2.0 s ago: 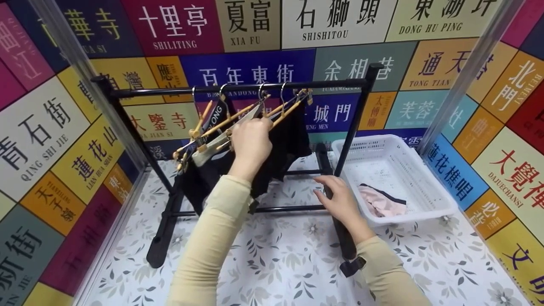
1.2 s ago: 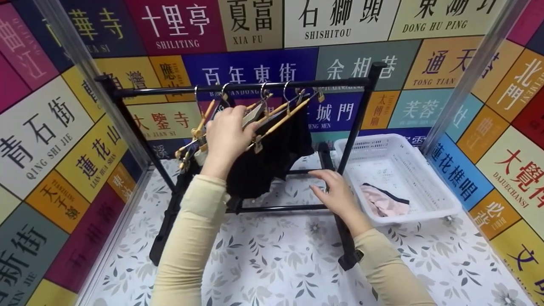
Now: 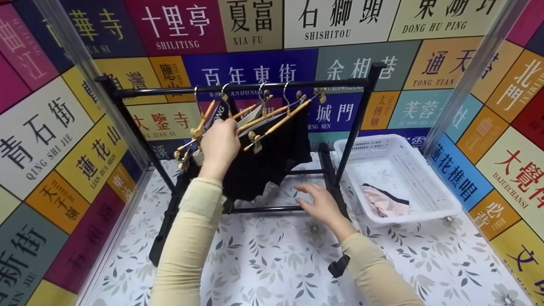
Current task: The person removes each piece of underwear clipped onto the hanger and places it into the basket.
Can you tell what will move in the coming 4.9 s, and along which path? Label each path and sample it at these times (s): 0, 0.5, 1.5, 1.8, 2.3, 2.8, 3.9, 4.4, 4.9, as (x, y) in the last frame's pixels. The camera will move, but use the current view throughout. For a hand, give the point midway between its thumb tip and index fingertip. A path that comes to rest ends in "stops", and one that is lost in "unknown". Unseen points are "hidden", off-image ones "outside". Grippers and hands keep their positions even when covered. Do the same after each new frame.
wooden clip hanger: (265, 117) (256, 109) (248, 151) (249, 163) (260, 180) (264, 188) (280, 187) (284, 197) (286, 202)
black underwear with gray waistband: (264, 160) (256, 155) (250, 187) (252, 191) (258, 202) (263, 206) (275, 208) (281, 214) (284, 217)
left hand: (241, 128) (234, 123) (226, 161) (227, 172) (235, 185) (239, 191) (253, 187) (259, 196) (262, 200)
right hand: (301, 189) (299, 185) (302, 174) (308, 167) (310, 163) (313, 172) (335, 174) (338, 186) (338, 194)

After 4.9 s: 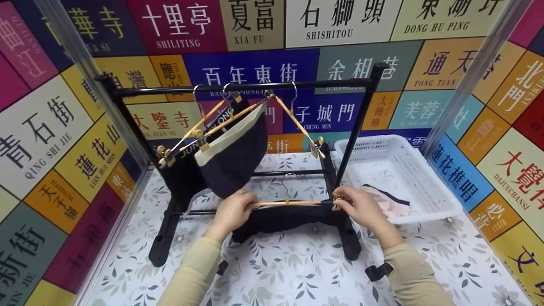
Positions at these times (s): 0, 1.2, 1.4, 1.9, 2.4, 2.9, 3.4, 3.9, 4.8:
right hand: (339, 194) (340, 194) (340, 193) (340, 194) (339, 192) (333, 191) (324, 195) (321, 200) (322, 200)

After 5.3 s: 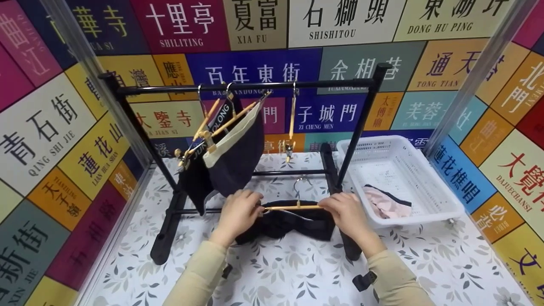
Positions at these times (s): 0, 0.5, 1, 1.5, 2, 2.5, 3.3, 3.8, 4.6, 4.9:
left hand: (267, 199) (266, 203) (268, 203) (268, 197) (269, 197) (269, 198) (283, 203) (284, 207) stops

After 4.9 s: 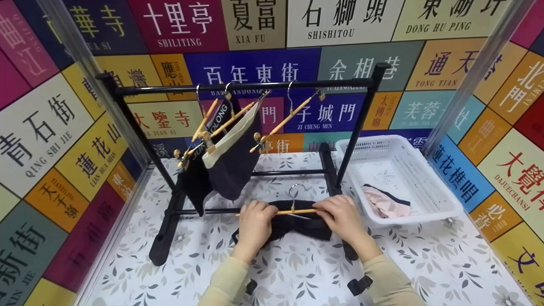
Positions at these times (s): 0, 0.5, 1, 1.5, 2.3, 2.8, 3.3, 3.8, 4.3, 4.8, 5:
wooden clip hanger: (292, 211) (284, 210) (273, 209) (268, 208) (258, 212) (258, 212) (256, 213) (256, 213) (258, 213) (254, 205) (253, 201)
black underwear with gray waistband: (288, 224) (288, 224) (288, 224) (288, 224) (288, 224) (288, 224) (283, 223) (284, 224) (286, 224) (300, 225) (312, 223)
left hand: (280, 207) (273, 207) (262, 209) (256, 210) (247, 212) (246, 214) (246, 215) (246, 215) (247, 215) (244, 210) (242, 206)
right hand: (321, 204) (320, 204) (317, 209) (308, 214) (295, 215) (291, 215) (293, 223) (299, 226) (306, 222) (328, 203) (339, 196)

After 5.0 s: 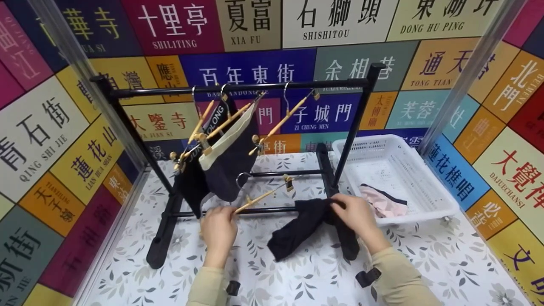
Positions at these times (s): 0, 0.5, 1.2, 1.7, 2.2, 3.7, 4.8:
wooden clip hanger: (251, 202) (243, 196) (236, 189) (231, 184) (228, 180) (233, 158) (240, 136)
black underwear with gray waistband: (309, 224) (341, 209) (378, 181) (401, 168) (410, 173) (387, 199) (393, 199)
left hand: (240, 207) (231, 200) (225, 194) (220, 189) (217, 186) (220, 163) (223, 142)
right hand: (336, 196) (359, 177) (403, 147) (435, 131) (436, 138) (396, 174) (371, 189)

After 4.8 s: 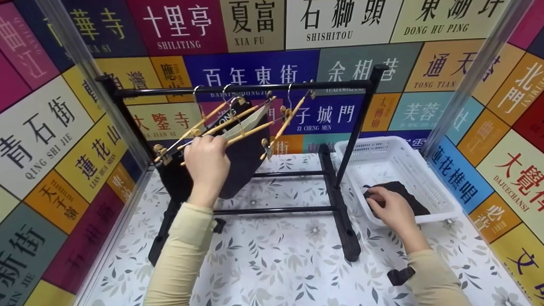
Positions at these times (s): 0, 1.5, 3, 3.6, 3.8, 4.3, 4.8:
wooden clip hanger: (242, 136) (251, 117) stops
left hand: (225, 142) (234, 125) (241, 123) (218, 122) (216, 124) (216, 131) (212, 132)
right hand: (373, 191) (339, 201) (310, 188) (296, 194) (294, 198) (291, 203) (288, 202)

